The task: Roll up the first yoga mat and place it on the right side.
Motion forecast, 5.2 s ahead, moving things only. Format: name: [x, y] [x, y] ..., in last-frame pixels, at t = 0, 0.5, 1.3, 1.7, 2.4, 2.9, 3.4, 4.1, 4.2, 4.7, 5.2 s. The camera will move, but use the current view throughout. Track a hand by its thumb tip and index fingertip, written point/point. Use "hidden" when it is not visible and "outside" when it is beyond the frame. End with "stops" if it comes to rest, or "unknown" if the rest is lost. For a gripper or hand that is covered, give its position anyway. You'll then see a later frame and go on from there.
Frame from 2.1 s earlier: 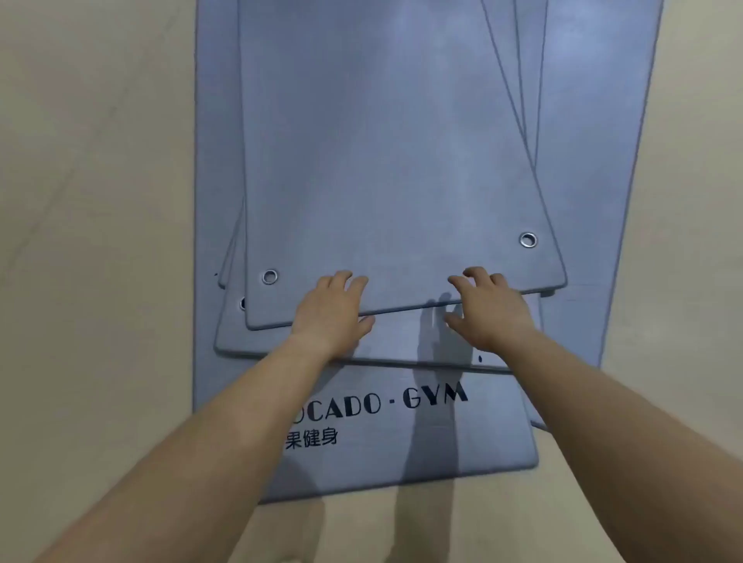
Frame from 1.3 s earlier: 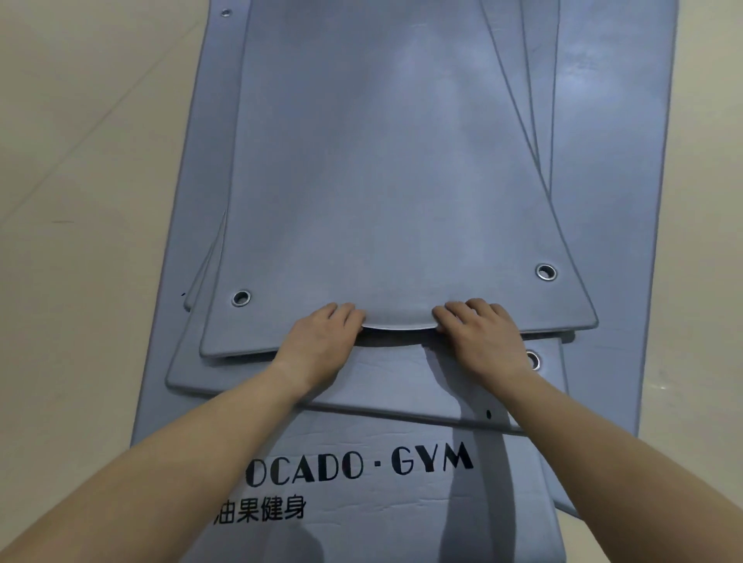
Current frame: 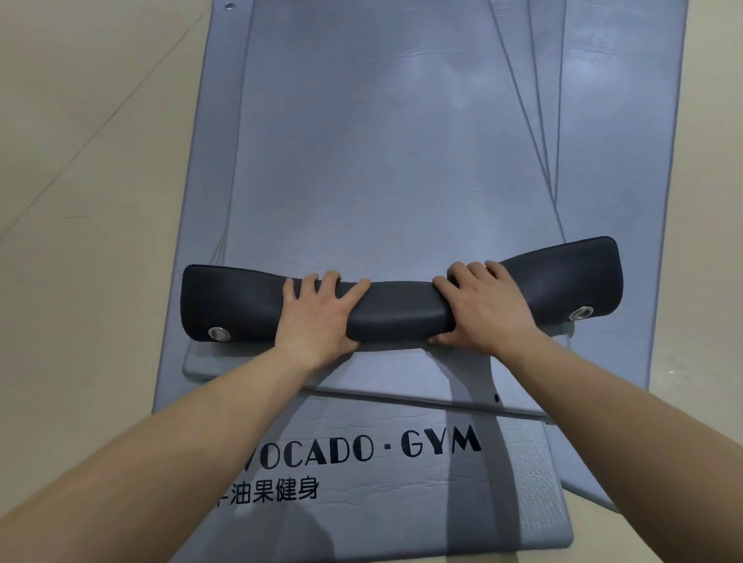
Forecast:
grey yoga mat with black underside: [385, 180] [381, 187] [382, 207] [378, 195] [375, 196] [379, 195] [373, 199] [378, 193] [376, 192] [372, 197] [369, 191]
left hand: [361, 339]/[363, 278] [363, 395]/[339, 362] [368, 388]/[355, 302] [355, 363]/[347, 281] [336, 387]/[354, 333] [353, 354]/[357, 288] [340, 376]/[346, 312] [354, 356]/[345, 261] [350, 354]/[343, 265] [349, 347]/[337, 262] [341, 331]/[337, 238]
right hand: [428, 336]/[437, 283] [419, 371]/[454, 363] [426, 370]/[430, 318] [427, 354]/[420, 285] [421, 391]/[416, 320] [442, 359]/[429, 287] [426, 371]/[411, 299] [424, 350]/[412, 263] [424, 340]/[406, 261] [408, 342]/[402, 268] [405, 316]/[400, 229]

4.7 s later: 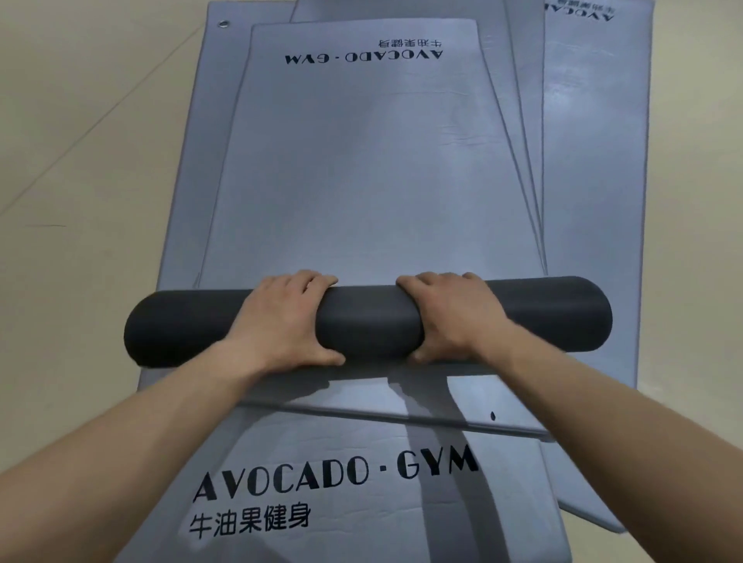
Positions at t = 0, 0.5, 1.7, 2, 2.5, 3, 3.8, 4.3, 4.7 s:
grey yoga mat with black underside: [369, 215] [365, 209] [374, 214] [370, 235] [371, 221] [370, 231] [384, 248] [382, 227] [386, 259]
left hand: [345, 365]/[332, 278] [335, 349]/[333, 254] [339, 334]/[346, 258] [338, 363]/[348, 287] [353, 348]/[349, 244] [344, 334]/[349, 237] [355, 335]/[364, 258] [335, 297]/[325, 208] [335, 328]/[340, 251]
right hand: [405, 360]/[398, 285] [401, 333]/[396, 247] [421, 335]/[411, 249] [413, 376]/[407, 282] [412, 326]/[398, 238] [419, 350]/[405, 250] [412, 352]/[418, 253] [416, 314]/[427, 215] [426, 370]/[428, 250]

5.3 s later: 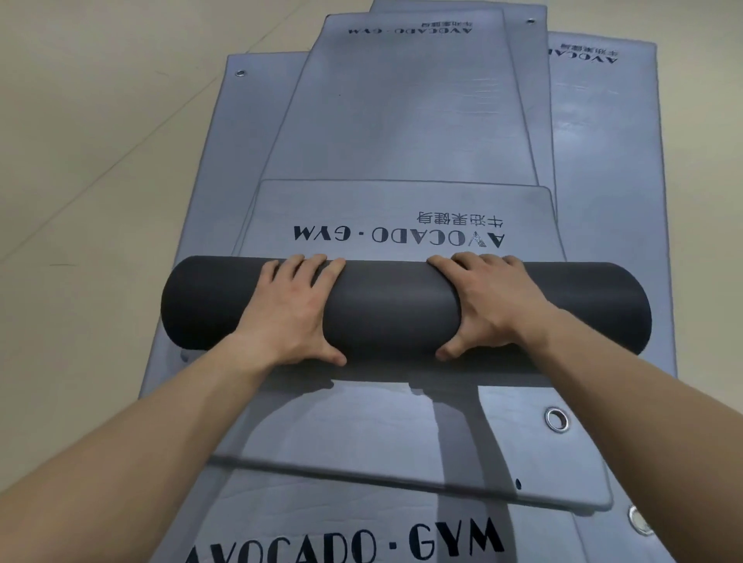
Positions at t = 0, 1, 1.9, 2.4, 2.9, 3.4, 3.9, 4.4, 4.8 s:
grey yoga mat with black underside: [401, 290] [404, 317] [413, 289] [415, 318] [387, 369] [416, 346] [416, 353] [640, 317] outside
left hand: [349, 365]/[338, 261] [351, 368]/[336, 285] [380, 334]/[383, 230] [365, 344]/[367, 247] [394, 365]/[295, 329] [440, 378]/[382, 321] [451, 392]/[403, 348] outside/[659, 312] outside
right hand: [431, 361]/[428, 264] [454, 372]/[456, 290] [447, 354]/[447, 236] [426, 382]/[450, 288] [423, 419]/[463, 345] [425, 434]/[466, 398] [430, 423]/[467, 400] outside outside

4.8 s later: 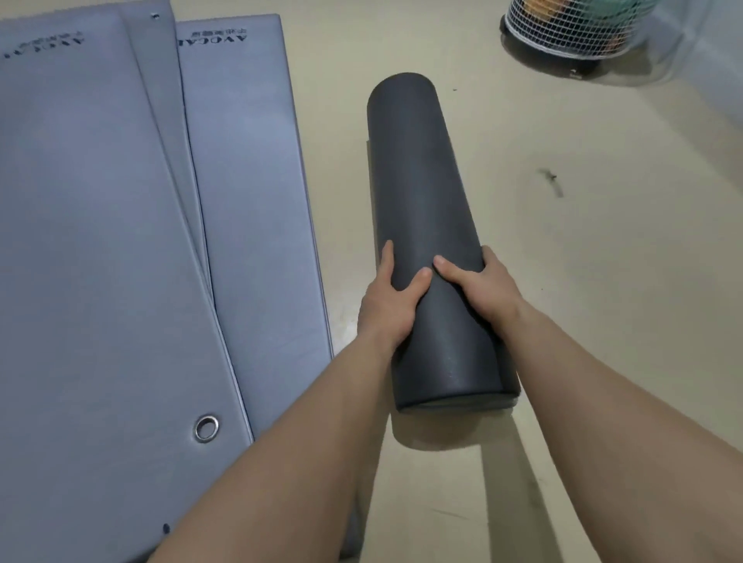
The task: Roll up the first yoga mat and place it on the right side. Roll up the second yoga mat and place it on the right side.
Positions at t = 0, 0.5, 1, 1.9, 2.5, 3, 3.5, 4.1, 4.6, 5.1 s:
grey yoga mat with black underside: [81, 255] [81, 255] [81, 255] outside outside outside outside outside outside outside
left hand: [429, 267]/[388, 238] [397, 307]/[375, 270] [221, 356]/[215, 299] outside outside outside outside outside outside outside
right hand: [431, 262]/[458, 253] [403, 272]/[465, 238] [277, 286]/[312, 238] outside/[84, 500] [34, 454]/[68, 443] [44, 497]/[37, 398] [17, 508]/[76, 438] [19, 490]/[114, 451] [2, 457]/[80, 405] [79, 474]/[53, 394]

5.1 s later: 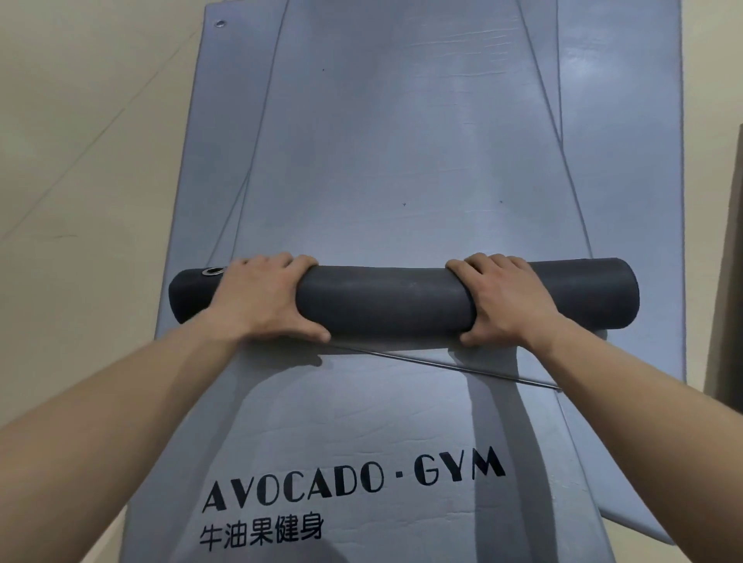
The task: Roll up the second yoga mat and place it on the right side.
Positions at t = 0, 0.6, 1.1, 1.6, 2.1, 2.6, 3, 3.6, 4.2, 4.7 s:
grey yoga mat with black underside: [409, 174] [407, 175] [406, 167] [408, 169] [405, 163] [402, 172] [404, 165] [398, 172] [397, 201] [401, 192]
left hand: [335, 338]/[316, 266] [347, 353]/[335, 263] [351, 331]/[342, 260] [354, 342]/[356, 262] [355, 317]/[358, 262] [376, 332]/[374, 259] [357, 312]/[357, 239] [362, 318]/[353, 243] [374, 356]/[369, 257] [363, 327]/[363, 240]
right hand: [458, 337]/[449, 267] [448, 335]/[440, 268] [445, 319]/[440, 259] [438, 336]/[435, 282] [443, 310]/[439, 261] [449, 348]/[455, 252] [455, 302]/[438, 236] [426, 311]/[423, 234] [448, 336]/[425, 252] [444, 324]/[428, 245]

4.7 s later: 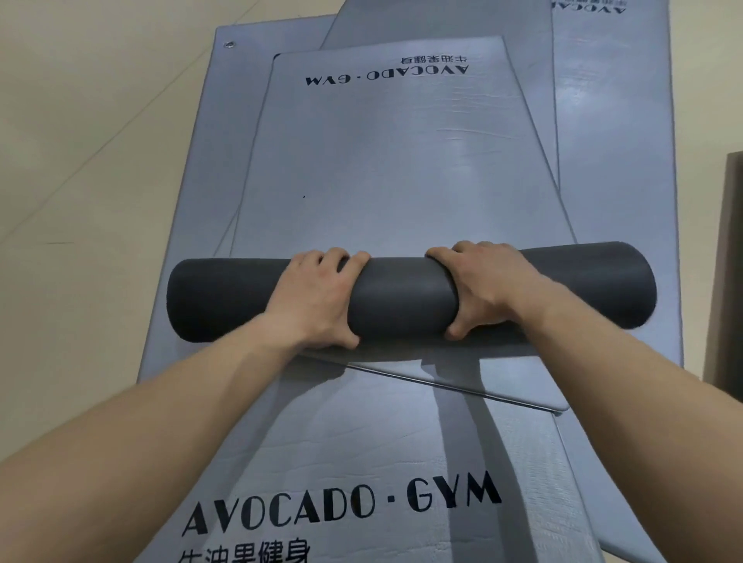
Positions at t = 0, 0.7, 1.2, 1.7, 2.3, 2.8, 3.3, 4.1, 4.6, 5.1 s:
grey yoga mat with black underside: [401, 209] [399, 209] [399, 196] [387, 228] [392, 251] [392, 241] [392, 269] [400, 251] [394, 279] [386, 254]
left hand: [359, 343]/[362, 255] [361, 328]/[360, 247] [341, 301]/[340, 223] [347, 316]/[350, 237] [337, 347]/[354, 277] [363, 338]/[354, 237] [352, 352]/[365, 276] [357, 327]/[353, 229] [357, 348]/[361, 247] [347, 319]/[350, 211]
right hand: [442, 342]/[427, 262] [431, 346]/[449, 249] [423, 307]/[426, 216] [419, 346]/[414, 247] [450, 352]/[433, 273] [419, 328]/[422, 232] [428, 357]/[414, 263] [412, 315]/[422, 221] [409, 341]/[419, 263] [430, 301]/[429, 193]

